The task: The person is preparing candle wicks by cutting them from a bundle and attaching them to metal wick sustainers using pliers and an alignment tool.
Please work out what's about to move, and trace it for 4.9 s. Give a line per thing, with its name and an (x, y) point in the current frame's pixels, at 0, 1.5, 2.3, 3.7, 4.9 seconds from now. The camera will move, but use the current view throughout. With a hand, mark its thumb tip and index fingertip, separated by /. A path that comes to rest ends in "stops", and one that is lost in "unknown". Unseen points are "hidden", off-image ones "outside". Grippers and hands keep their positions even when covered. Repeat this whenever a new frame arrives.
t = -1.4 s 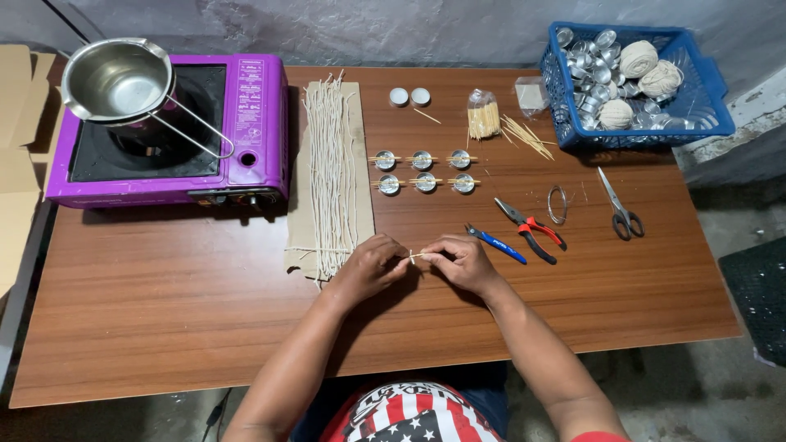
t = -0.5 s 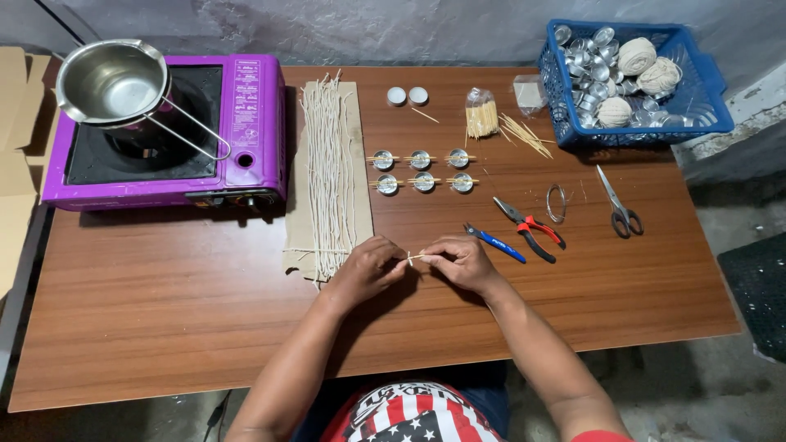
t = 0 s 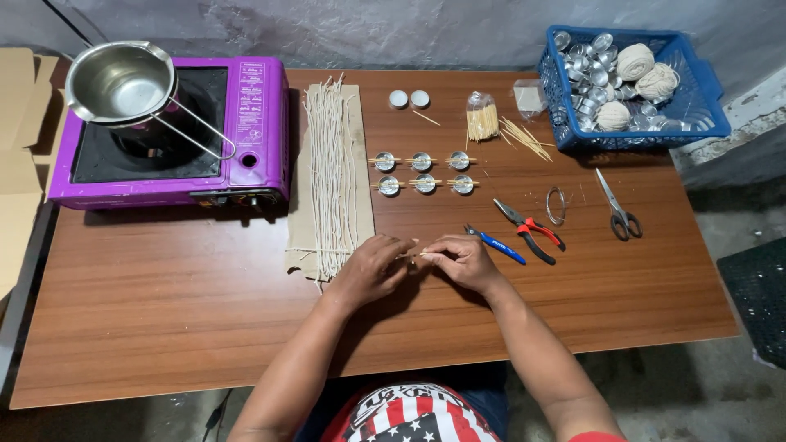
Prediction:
toothpick wick holder: (413, 255) (416, 246) (401, 239) (401, 236) (395, 234)
left hand: (410, 262)/(413, 249) (401, 253)/(404, 250) (378, 247)/(388, 243) (380, 244)/(388, 231) (374, 241)/(382, 238)
right hand: (426, 256)/(422, 256) (427, 251)/(424, 242) (454, 221)/(451, 213) (590, 109)/(600, 104) (589, 107)/(581, 96)

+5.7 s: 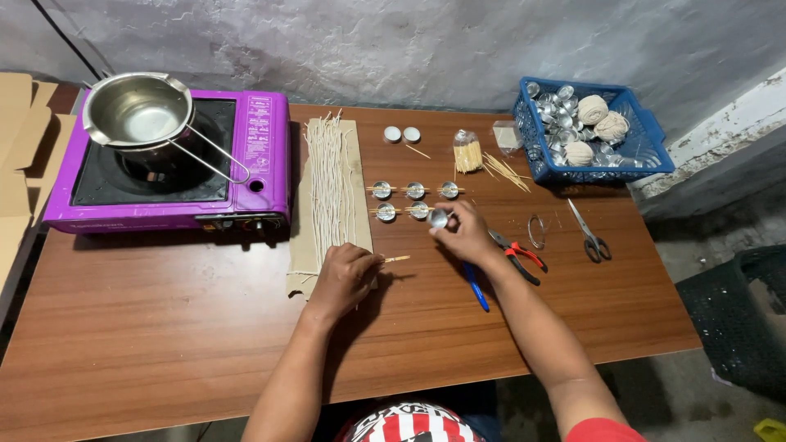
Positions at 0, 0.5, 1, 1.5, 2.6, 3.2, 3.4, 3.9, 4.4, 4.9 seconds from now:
toothpick wick holder: (393, 259) (388, 265) (387, 263) (387, 261) (390, 234) stops
aluminum tealight cup: (437, 219) (389, 235) stops
left hand: (376, 265)/(380, 263) (372, 269)/(375, 265) (371, 268)/(375, 265) (369, 267)/(374, 263) (367, 265)/(370, 264) (368, 268)/(371, 265) (369, 266)/(372, 264) (369, 265)/(369, 262) (331, 253)/(335, 247) (330, 282)/(335, 272)
right hand: (437, 235)/(440, 207) (390, 254)/(397, 223) (390, 251)/(396, 221) (392, 251)/(396, 220) (405, 235)/(401, 228) (403, 235)/(399, 227) (403, 236)/(399, 227) (405, 239)/(402, 226) (429, 239)/(433, 241) (542, 245)/(539, 238)

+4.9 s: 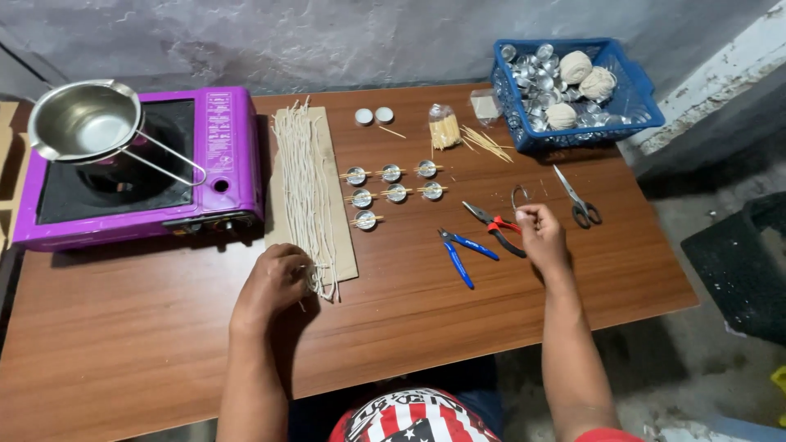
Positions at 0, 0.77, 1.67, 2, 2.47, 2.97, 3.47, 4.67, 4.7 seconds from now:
black-handled scissors: (577, 200) (579, 203) (444, 254) (390, 305) (376, 310) stops
white wick strand: (278, 268) (278, 268) (323, 271) (340, 272) (353, 287) stops
left hand: (306, 275)/(311, 265) (312, 260)/(313, 257) (321, 266)/(325, 264) (339, 285)/(335, 282) (347, 294)/(349, 286) (349, 295)/(350, 287) (351, 295)/(353, 292) stops
right hand: (521, 216)/(519, 210) (582, 219)/(591, 196) (447, 278)/(436, 259) (397, 322)/(391, 318) (379, 328)/(372, 321) (375, 329)/(368, 320) (377, 330)/(371, 324) stops

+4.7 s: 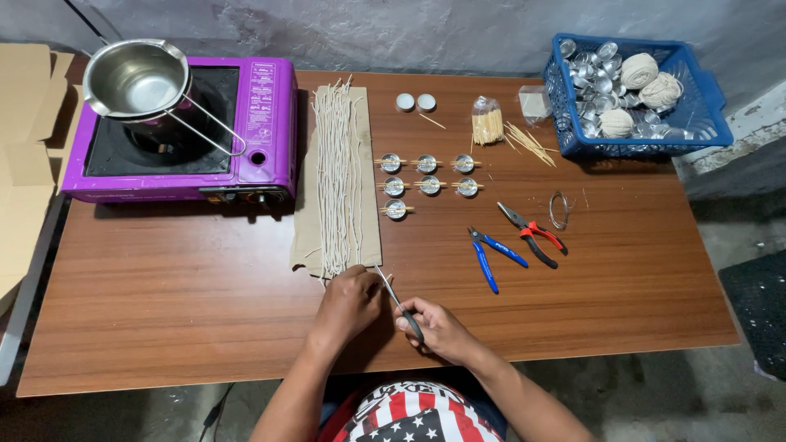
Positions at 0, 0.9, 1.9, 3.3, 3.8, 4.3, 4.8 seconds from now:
black-handled scissors: (400, 307) (549, 241) (629, 236) (620, 228) stops
white wick strand: (381, 281) (333, 247) stops
left hand: (379, 286)/(379, 285) (320, 249)/(331, 242) (321, 243)/(331, 232) (317, 244)/(328, 232) (311, 245)/(323, 231) stops
right hand: (397, 323)/(397, 319) (547, 266)/(554, 236) (623, 256)/(629, 245) (497, 156)/(499, 152) (517, 185)/(516, 180) (568, 205)/(564, 194) (510, 198)/(516, 196)

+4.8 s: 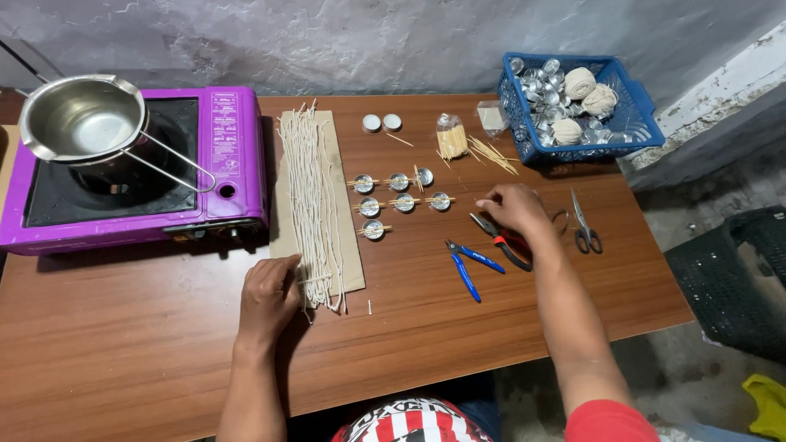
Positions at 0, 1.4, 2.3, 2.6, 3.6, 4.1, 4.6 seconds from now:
toothpick wick holder: (419, 178) (435, 181) stops
right hand: (482, 207)/(487, 205) (436, 169)/(434, 166) (441, 171)/(437, 166) (446, 192)/(446, 180) (456, 163)/(460, 162) (462, 158)/(464, 158) (468, 165)/(469, 163)

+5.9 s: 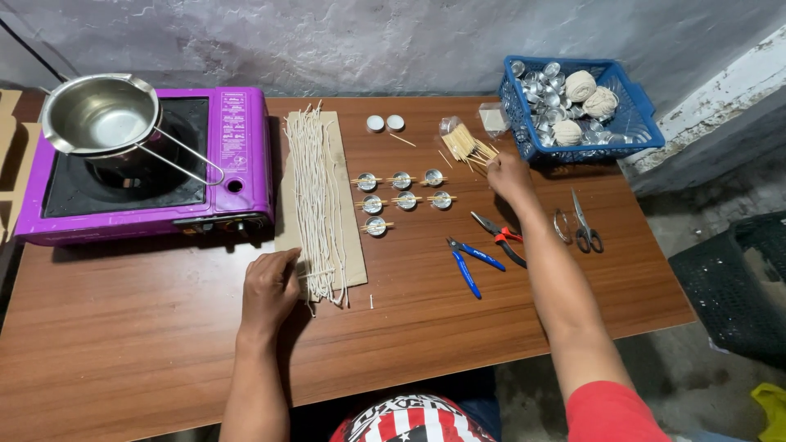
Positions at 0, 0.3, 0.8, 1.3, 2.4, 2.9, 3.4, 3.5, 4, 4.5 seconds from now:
pair of toothpicks: (480, 161) (482, 162) (420, 250) (400, 268) (400, 271) (401, 278) (391, 273) (393, 272) (392, 272) (409, 279)
left hand: (291, 263)/(299, 252) (298, 258)/(307, 247) (389, 269)/(387, 254) (393, 273)/(391, 259) (390, 275)/(394, 269) (392, 287)/(395, 281) (383, 281)/(385, 277) (385, 278)/(386, 276) (386, 277)/(387, 276) (403, 285)/(403, 283)
right hand: (486, 166)/(485, 172) (495, 169)/(489, 168) (439, 247)/(435, 248) (419, 268)/(414, 271) (411, 272)/(406, 265) (405, 276)/(403, 273) (487, 207)/(487, 202) (492, 205)/(492, 197) (498, 200)/(498, 196) (453, 275)/(452, 270)

